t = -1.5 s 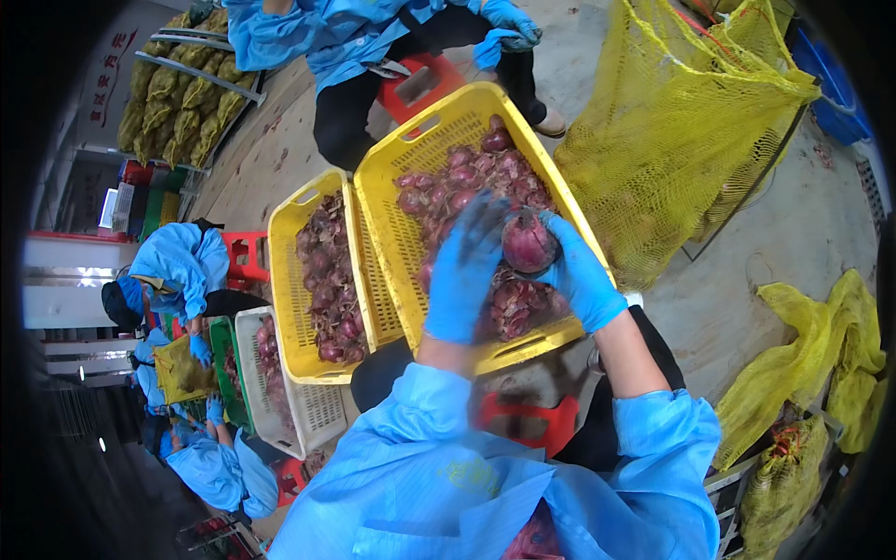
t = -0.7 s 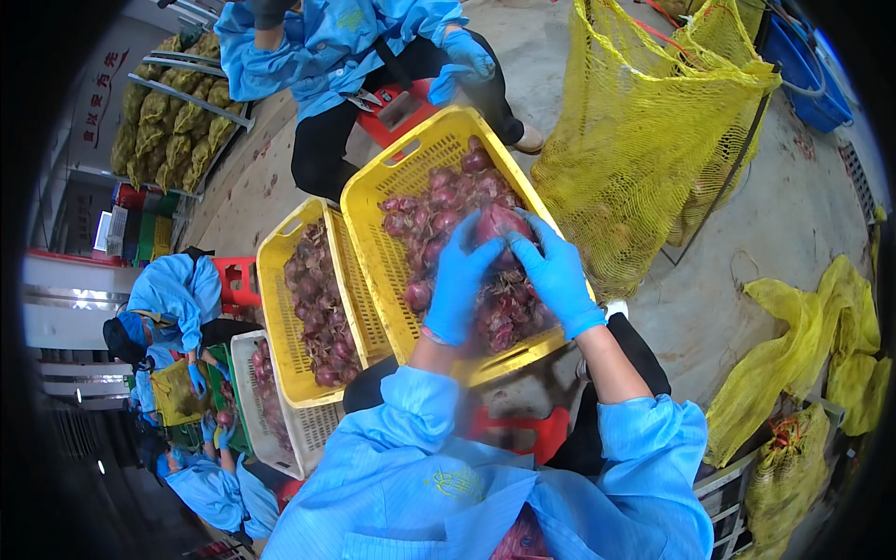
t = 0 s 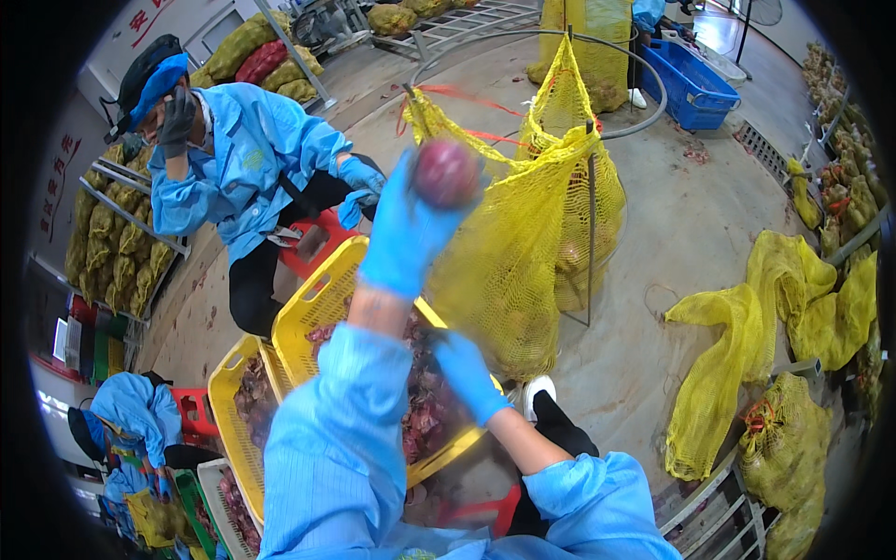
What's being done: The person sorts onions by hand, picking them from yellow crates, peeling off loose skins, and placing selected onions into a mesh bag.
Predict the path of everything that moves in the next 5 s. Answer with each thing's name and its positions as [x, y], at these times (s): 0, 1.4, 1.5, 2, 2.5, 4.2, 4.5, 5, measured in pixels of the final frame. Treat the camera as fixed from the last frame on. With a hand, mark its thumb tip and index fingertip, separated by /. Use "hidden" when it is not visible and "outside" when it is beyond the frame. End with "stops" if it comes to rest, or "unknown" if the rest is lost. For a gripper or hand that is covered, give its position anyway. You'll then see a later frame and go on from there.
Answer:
red onion: hidden [364, 405] [367, 395] [381, 388] [367, 385] hidden hidden hidden
red onion: hidden hidden hidden hidden hidden hidden [398, 381] [378, 396]
left hand: [411, 152]/[447, 145] [348, 394]/[359, 391] [344, 389]/[360, 381] [356, 380]/[384, 369] [346, 387]/[359, 371] [422, 383]/[409, 358] [381, 373]/[394, 367] [379, 392]/[388, 380]
right hand: [431, 341]/[422, 334] [406, 360]/[402, 354] [404, 363]/[401, 356] [378, 398]/[372, 365] [382, 371]/[379, 356] [412, 335]/[407, 328] [415, 337]/[411, 331] [384, 395]/[381, 374]

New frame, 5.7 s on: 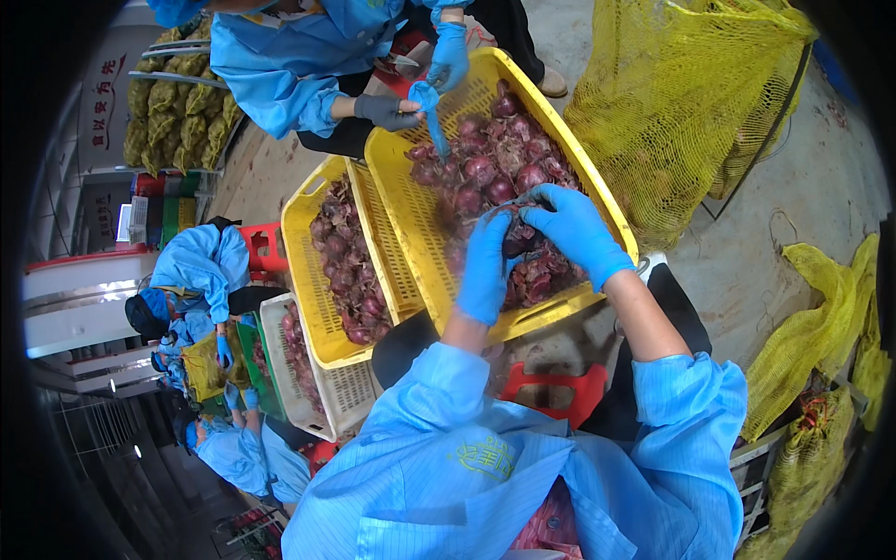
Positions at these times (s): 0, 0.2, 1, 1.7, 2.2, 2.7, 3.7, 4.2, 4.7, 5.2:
red onion: [518, 234] [490, 220] hidden hidden hidden hidden hidden hidden hidden hidden
red onion: hidden hidden hidden hidden hidden hidden hidden [535, 258] [519, 213] [532, 200]
left hand: [505, 213]/[517, 202] [463, 210]/[486, 201] [560, 238]/[538, 190] [528, 309]/[527, 295] [570, 292]/[554, 292] [560, 283]/[553, 279] [389, 250]/[386, 230] [549, 273]/[529, 243] [482, 202]/[519, 195] [506, 210]/[509, 187]
right hand: [524, 211]/[526, 204] [524, 199]/[523, 181] [565, 166]/[561, 157] [572, 170]/[567, 160] [561, 176]/[560, 168] [559, 179]/[555, 171] [550, 180]/[550, 173] [559, 185]/[558, 177] [525, 217]/[531, 183] [516, 218]/[513, 190]

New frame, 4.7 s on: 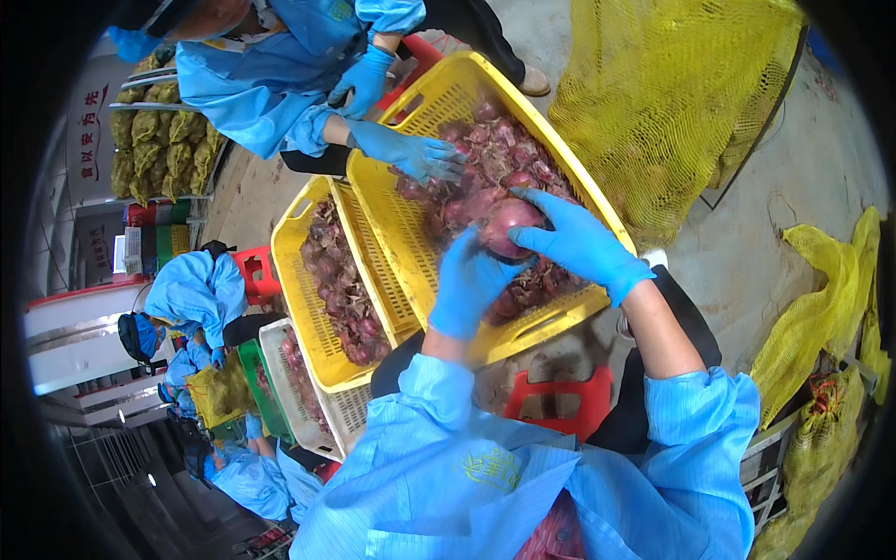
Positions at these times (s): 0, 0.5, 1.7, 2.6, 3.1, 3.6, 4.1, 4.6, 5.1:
red onion: [510, 228] [523, 215] hidden hidden hidden hidden hidden hidden hidden
red onion: hidden hidden hidden [509, 307] [492, 240] [497, 231] [513, 214] [539, 192] [534, 154]
left hand: [470, 220]/[510, 208] [495, 228]/[497, 201] outside [504, 289]/[506, 291] [455, 231]/[492, 217] [455, 215]/[492, 201] [470, 207]/[487, 193] [475, 225]/[490, 214] [502, 128]/[523, 124]
right hand: [516, 235]/[521, 195] [507, 237]/[502, 205] [565, 201]/[565, 184] [552, 226]/[560, 200] [523, 240]/[524, 206] [512, 244]/[505, 196] [511, 226]/[520, 181] [543, 201]/[534, 159] [567, 172]/[594, 123]

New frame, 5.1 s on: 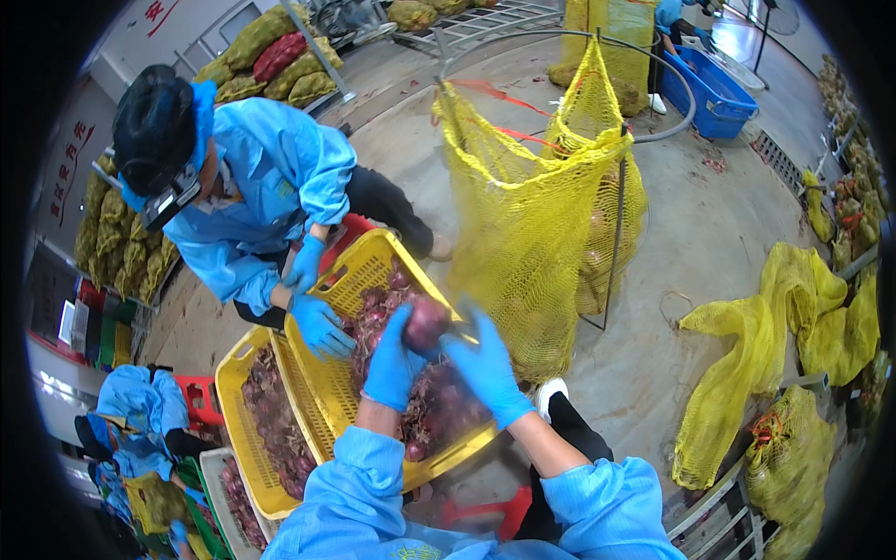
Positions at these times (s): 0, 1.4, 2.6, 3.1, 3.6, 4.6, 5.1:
red onion with loose skin: hidden [500, 402] [430, 377] [428, 369] [422, 372] stops
left hand: [401, 307]/[419, 300] [508, 415]/[504, 398] [401, 360]/[437, 363] [421, 365]/[420, 347] [406, 367]/[409, 344] [426, 379]/[417, 346] [436, 400]/[414, 341]
right hand: [443, 338]/[466, 297] [461, 333]/[463, 321] [424, 381]/[421, 348] [438, 353]/[434, 346] [419, 368]/[418, 345] [428, 358]/[425, 353] [426, 365]/[422, 350]

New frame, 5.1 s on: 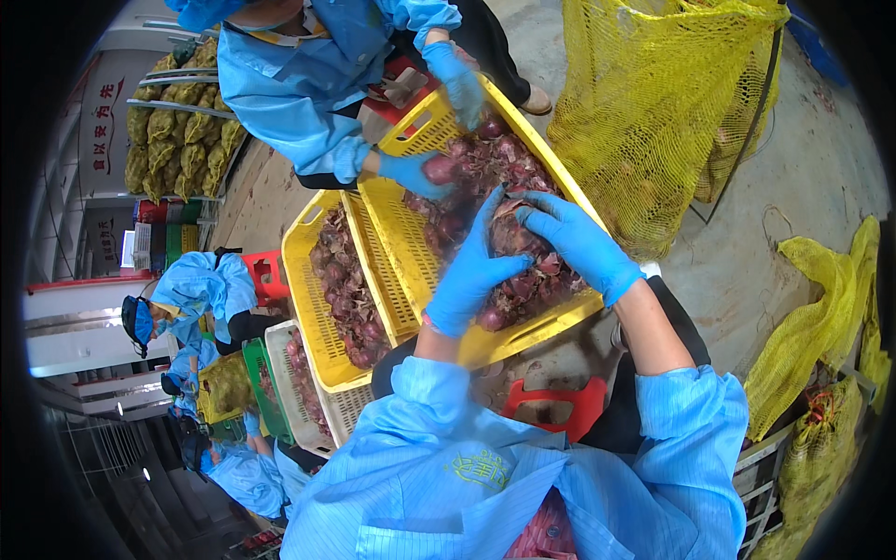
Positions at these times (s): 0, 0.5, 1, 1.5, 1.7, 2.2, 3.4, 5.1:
red onion with loose skin: [515, 230] [498, 221] [508, 226] [485, 220] [463, 222] [489, 231] [517, 219] [532, 213]
left hand: [532, 261]/[508, 187] [516, 239]/[475, 191] [500, 223]/[490, 202] [468, 218]/[466, 198] [430, 225]/[455, 206] [453, 220]/[476, 206] [467, 201]/[471, 195] [503, 211]/[504, 196]
right hand: [523, 216]/[515, 199] [516, 220]/[519, 201] [532, 205]/[534, 199] [543, 204]/[549, 202] [552, 204]/[558, 201] [509, 235]/[512, 185] [510, 239]/[511, 180] [519, 239]/[529, 174]

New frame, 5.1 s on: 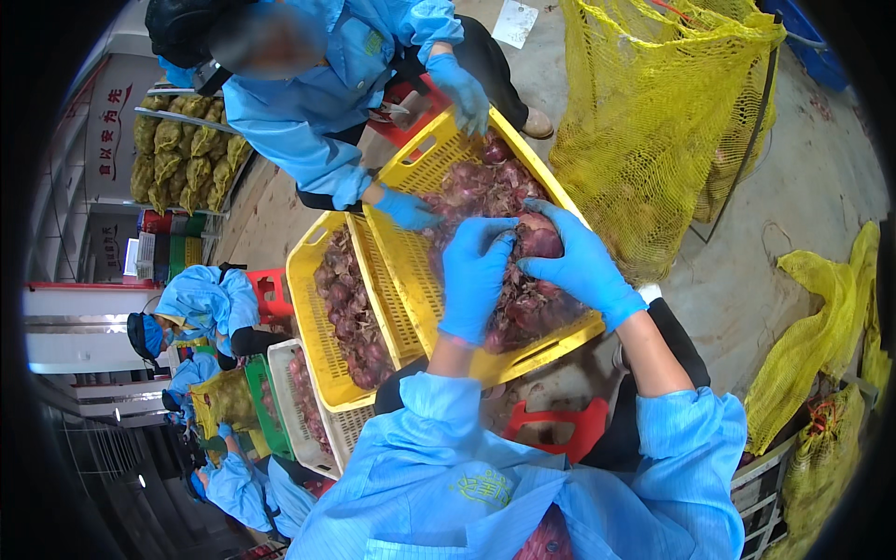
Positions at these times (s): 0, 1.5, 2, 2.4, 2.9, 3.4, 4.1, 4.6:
left hand: [508, 237]/[509, 222] [477, 234]/[479, 216] [371, 299]/[380, 284] [376, 289]/[370, 282] [353, 288]/[350, 281] [367, 285]/[362, 277] [375, 279]/[370, 268] [420, 282]/[419, 254]
right hand: [523, 265]/[534, 201] [569, 233]/[577, 220] [485, 274]/[498, 264] [489, 282]/[475, 252] [548, 334]/[555, 328] [527, 282]/[516, 245] [507, 280]/[516, 257] [439, 268]/[441, 245]

